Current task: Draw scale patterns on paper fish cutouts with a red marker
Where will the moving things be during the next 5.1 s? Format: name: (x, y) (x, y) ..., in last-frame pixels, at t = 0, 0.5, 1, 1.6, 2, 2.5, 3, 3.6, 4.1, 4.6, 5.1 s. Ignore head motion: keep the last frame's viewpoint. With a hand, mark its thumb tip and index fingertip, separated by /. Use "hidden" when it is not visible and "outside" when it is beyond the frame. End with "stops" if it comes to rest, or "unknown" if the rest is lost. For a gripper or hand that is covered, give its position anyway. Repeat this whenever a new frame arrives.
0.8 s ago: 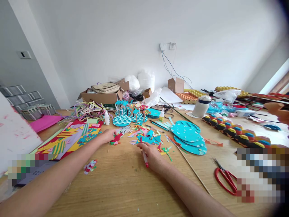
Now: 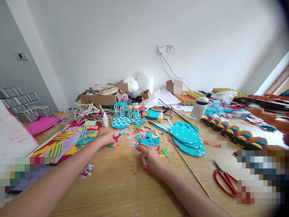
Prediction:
red paper fish cutout: (116, 139) (114, 135) (113, 133) (126, 175) (127, 175) (127, 175) (128, 174) (126, 175) (127, 174) (128, 173) (130, 174)
red marker: (144, 159) (144, 159) (147, 157) (142, 151) (139, 150) (141, 149) (142, 150) hidden hidden (149, 153) (149, 153)
left hand: (117, 139)/(115, 137) (116, 137)/(115, 135) (113, 135)/(113, 132) (124, 178)/(122, 176) (126, 176)/(125, 173) (125, 178)/(124, 174) (126, 177)/(125, 174) (118, 178)/(122, 179) (118, 178)/(121, 177) (122, 176)/(122, 177) (133, 169)/(131, 170)
right hand: (145, 158)/(134, 150) (143, 156)/(134, 150) (146, 150)/(136, 146) (144, 152)/(137, 146) (144, 152)/(138, 146) (146, 149)/(140, 146) (145, 150)/(140, 149) (142, 152)/(136, 151) (143, 158)/(137, 157) (134, 172)/(131, 168) (136, 170)/(133, 172)

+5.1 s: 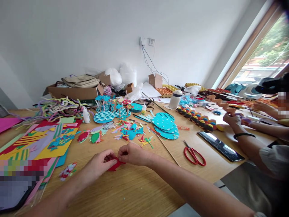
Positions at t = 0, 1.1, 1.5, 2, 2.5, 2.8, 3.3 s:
left hand: (118, 160)/(116, 161) (119, 152)/(115, 159) (120, 154)/(113, 161) (121, 154)/(114, 162) (122, 155)/(113, 162) (117, 158)/(112, 163) (111, 167)/(115, 158)
right hand: (122, 160)/(119, 162) (121, 158)/(123, 159) (122, 156)/(125, 158) (122, 157)/(124, 158) (126, 155)/(127, 158) (154, 147)/(152, 149) (172, 153)/(171, 154)

